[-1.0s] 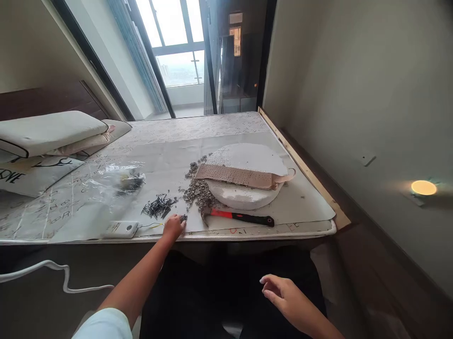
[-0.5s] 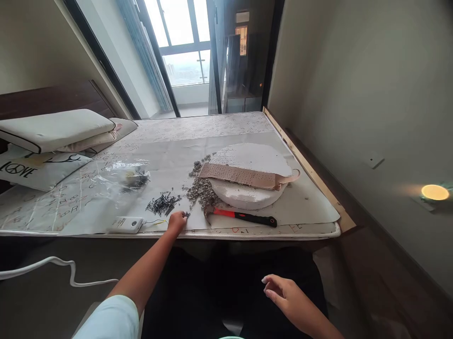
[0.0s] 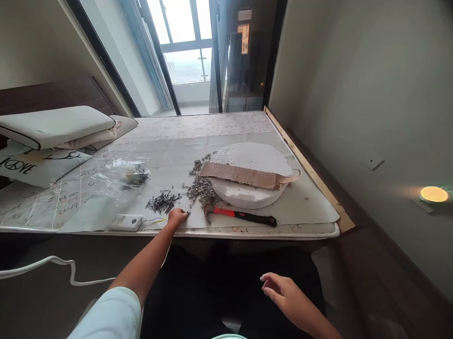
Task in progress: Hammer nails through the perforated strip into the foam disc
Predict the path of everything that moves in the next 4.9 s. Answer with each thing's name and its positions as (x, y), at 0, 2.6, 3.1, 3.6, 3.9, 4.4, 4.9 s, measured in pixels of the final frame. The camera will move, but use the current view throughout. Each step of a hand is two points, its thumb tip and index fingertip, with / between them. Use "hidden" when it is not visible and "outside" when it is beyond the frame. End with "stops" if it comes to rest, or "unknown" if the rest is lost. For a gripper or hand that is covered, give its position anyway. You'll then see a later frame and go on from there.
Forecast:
red and black claw hammer: (240, 215) hidden (305, 210) (286, 176) (273, 188) (274, 186) (276, 183)
dark metal nail: (187, 213) (249, 168) stops
left hand: (187, 215)/(186, 216) (252, 167)/(249, 171) (252, 169)/(249, 175) (252, 170)/(250, 176) (252, 172)/(250, 177) (251, 173)/(251, 178) (249, 174)/(247, 173)

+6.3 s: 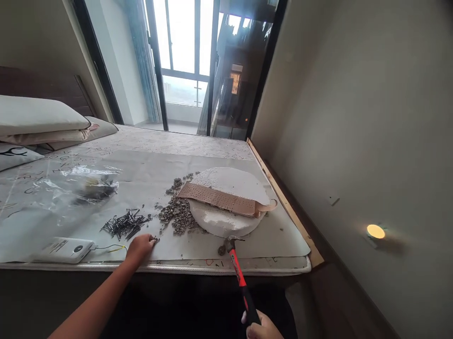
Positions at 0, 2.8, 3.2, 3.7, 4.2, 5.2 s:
red and black claw hammer: (243, 285) (279, 230) (264, 218) (267, 212) (266, 214) (263, 217)
dark metal nail: (154, 239) (236, 199) stops
left hand: (155, 240)/(154, 244) (237, 198)/(237, 200) stops
right hand: (250, 334)/(244, 322) (284, 254)/(281, 250) (273, 238)/(269, 232) (270, 233)/(267, 228) (268, 239)/(266, 232) (269, 239)/(268, 233)

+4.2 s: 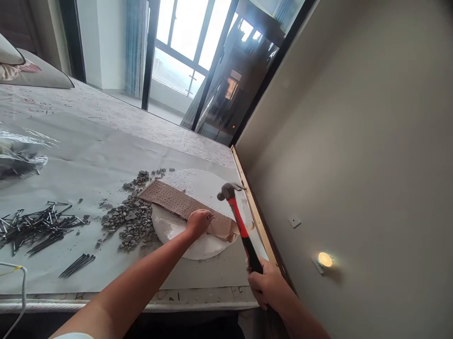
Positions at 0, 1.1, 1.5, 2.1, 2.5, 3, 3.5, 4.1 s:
red and black claw hammer: (250, 248) (246, 250) (239, 256) (244, 253) (239, 256) (251, 243) (240, 255) (237, 257)

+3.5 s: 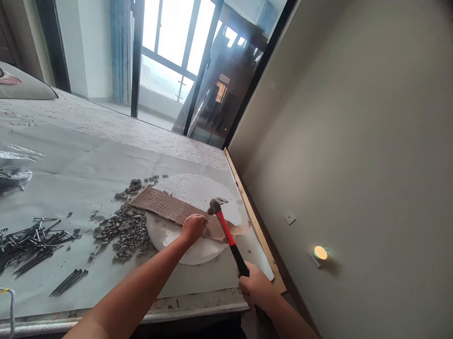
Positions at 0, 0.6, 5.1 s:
left hand: (208, 218)/(208, 223) (206, 220)/(206, 223) (220, 214)/(211, 221)

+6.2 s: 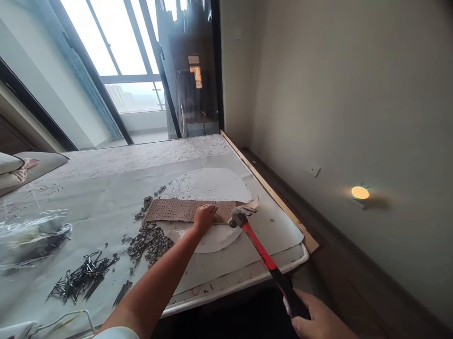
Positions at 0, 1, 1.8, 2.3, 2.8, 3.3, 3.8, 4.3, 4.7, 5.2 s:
red and black claw hammer: (275, 271) (247, 226) (241, 239) (241, 235) (245, 226) (241, 235) (238, 239) (239, 260) outside outside
dark metal nail: (215, 208) (216, 208) (216, 209) (215, 208) (215, 207) (214, 208) (214, 210) (204, 208) hidden hidden
right hand: (291, 321)/(287, 316) (253, 256)/(252, 248) (253, 262)/(251, 254) (254, 259)/(252, 251) (253, 258)/(251, 251) (252, 262)/(249, 254) (253, 263)/(250, 255) (257, 317)/(252, 301) outside outside

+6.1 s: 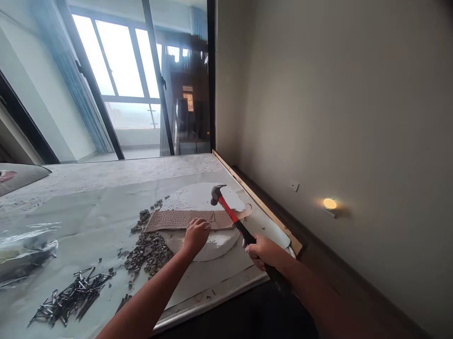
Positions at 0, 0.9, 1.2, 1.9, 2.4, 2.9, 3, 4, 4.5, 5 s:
red and black claw hammer: (243, 230) (247, 235) (242, 239) (237, 236) (231, 247) (228, 256) (230, 255) (225, 242) (246, 229) (255, 225)
dark metal nail: hidden hidden hidden hidden hidden hidden hidden hidden (167, 243) (218, 212)
left hand: (210, 228)/(212, 227) (215, 220)/(217, 224) (214, 222)/(217, 226) (213, 224)/(216, 227) (194, 221)/(198, 217) (158, 243)/(163, 239) (152, 245)/(157, 242) unknown
right hand: (247, 252)/(245, 247) (250, 253)/(249, 246) (243, 256)/(243, 249) (234, 259)/(237, 252) (231, 266)/(233, 260) (229, 276)/(233, 269) (229, 276)/(233, 269) (225, 265)/(227, 257) (245, 247)/(245, 241) (257, 243)/(257, 239)

